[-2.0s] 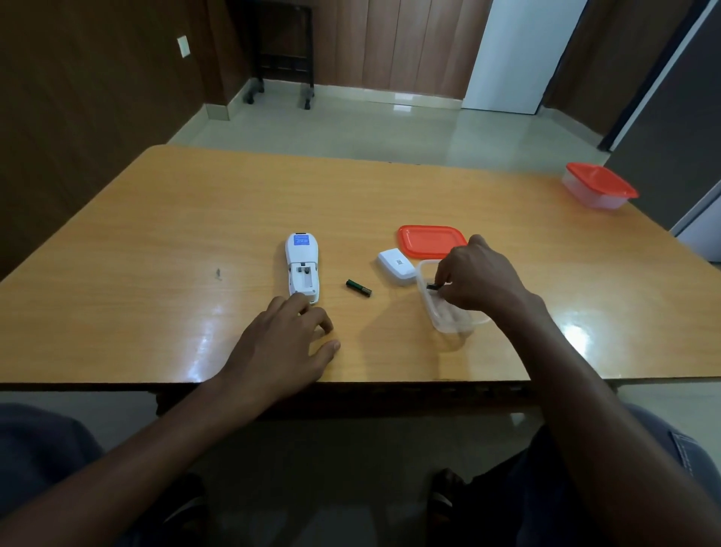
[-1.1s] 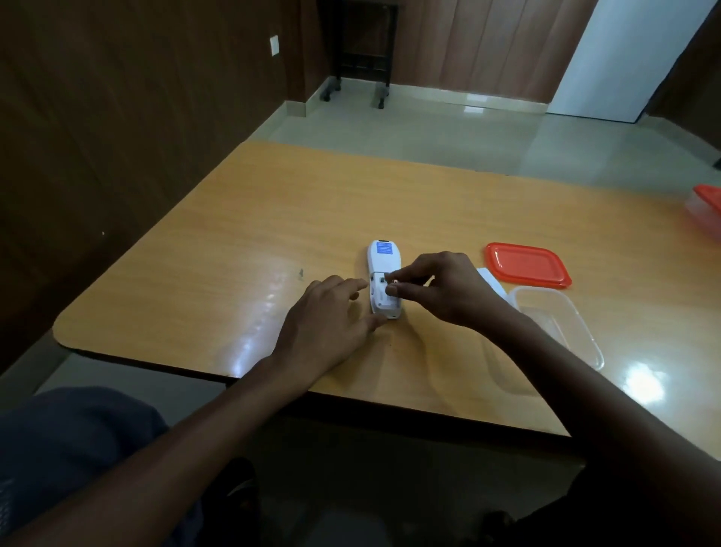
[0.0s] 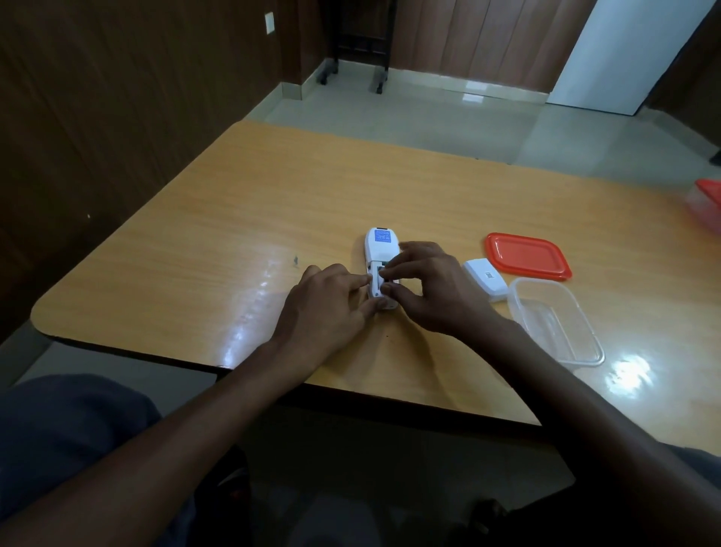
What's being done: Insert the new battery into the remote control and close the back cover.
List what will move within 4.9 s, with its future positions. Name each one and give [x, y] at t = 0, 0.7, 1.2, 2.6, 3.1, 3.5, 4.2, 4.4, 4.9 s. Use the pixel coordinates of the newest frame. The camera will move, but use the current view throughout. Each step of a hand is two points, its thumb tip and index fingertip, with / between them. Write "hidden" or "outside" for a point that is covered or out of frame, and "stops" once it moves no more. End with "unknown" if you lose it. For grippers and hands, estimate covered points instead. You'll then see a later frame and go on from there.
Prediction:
dark green battery: hidden hidden [409, 279] [381, 279] [381, 279] [381, 279] hidden hidden hidden
white battery cover: [486, 277] [486, 277] [486, 277] hidden [430, 276] [395, 271] [388, 274] [382, 284] [392, 287]
left hand: [389, 294]/[372, 266] [385, 294]/[373, 268] [386, 295]/[373, 268] [381, 295]/[371, 271] [383, 296]/[371, 270] [370, 299]/[376, 272] [376, 279]/[386, 274] [383, 275]/[381, 268] [386, 278]/[382, 249]
right hand: [385, 286]/[382, 273] [418, 273]/[415, 260] [412, 272]/[405, 262] [472, 277]/[475, 274] [430, 286]/[433, 259] [384, 275]/[399, 257] [379, 282]/[387, 255] [372, 299]/[382, 258] [384, 322]/[404, 242]

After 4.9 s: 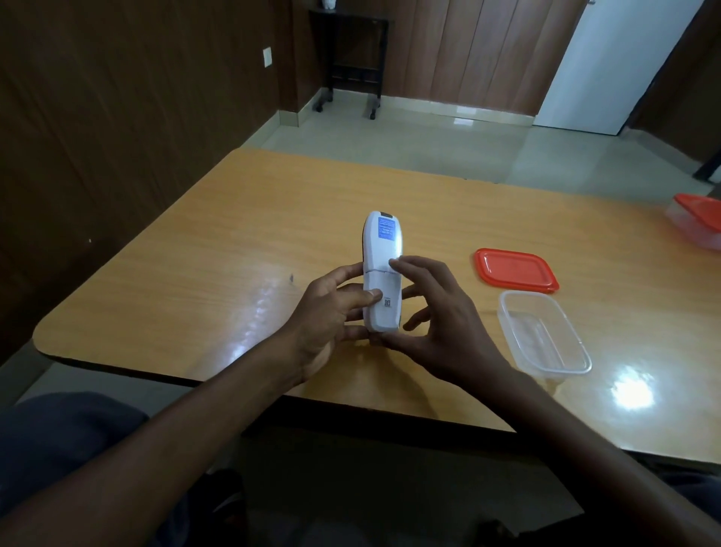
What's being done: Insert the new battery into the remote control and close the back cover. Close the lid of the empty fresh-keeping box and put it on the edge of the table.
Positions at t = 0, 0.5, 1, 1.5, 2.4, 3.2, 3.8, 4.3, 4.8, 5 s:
white remote control: [382, 272] [404, 281] [412, 292] [402, 284] [388, 271] [334, 220] stops
white battery cover: [383, 301] [398, 315] [404, 325] [398, 313] hidden hidden hidden hidden hidden hidden
red plastic lid: [516, 270] [516, 270] [516, 270] [516, 270] [516, 270] [516, 270] [516, 270] [436, 276] [424, 254] [447, 253]
left hand: [378, 293]/[374, 266] [395, 313]/[394, 273] [399, 317]/[402, 285] [395, 291]/[407, 276] [371, 279]/[371, 263] [318, 250]/[325, 237] [363, 264]/[370, 259] [382, 275]/[388, 271] [389, 278]/[391, 272] [409, 269]/[396, 252]
right hand: [377, 336]/[394, 258] [380, 351]/[438, 221] [383, 360]/[424, 229] [377, 342]/[421, 226] [405, 275]/[410, 240] [337, 218]/[347, 222] [454, 253]/[460, 256] [411, 297]/[427, 269] [425, 264]/[429, 253] [468, 226]/[465, 204]

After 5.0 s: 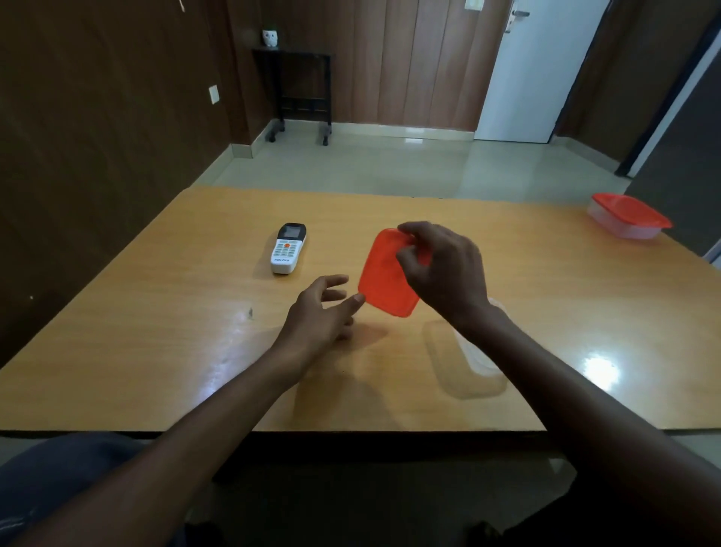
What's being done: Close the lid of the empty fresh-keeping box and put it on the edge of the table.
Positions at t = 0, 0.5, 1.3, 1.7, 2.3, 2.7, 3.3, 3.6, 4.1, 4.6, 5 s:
red plastic lid: [394, 272] [502, 321] [447, 330] [425, 329] [446, 331] [445, 346] [417, 314] [406, 326] [426, 327] [402, 320] [392, 314]
clear plastic box: [481, 344] [481, 344] [449, 355] [426, 347] [448, 338] [446, 346] [419, 323] [408, 334] [429, 335] [404, 328] [393, 323]
left hand: [362, 291]/[349, 275] [479, 343]/[480, 343] [425, 355]/[419, 325] [398, 366]/[397, 330] [411, 364]/[419, 319] [409, 347]/[420, 315] [419, 358]/[397, 346] [388, 309]/[360, 283] [411, 327]/[395, 314] [371, 310]/[375, 295] [360, 313]/[362, 294]
right hand: [409, 245]/[404, 225] [500, 275]/[479, 265] [460, 286]/[447, 282] [443, 286]/[432, 278] [480, 248]/[482, 297] [457, 254]/[468, 295] [457, 262]/[449, 311] [427, 270]/[440, 302] [469, 252]/[457, 289] [451, 267]/[451, 291] [427, 282]/[421, 310]

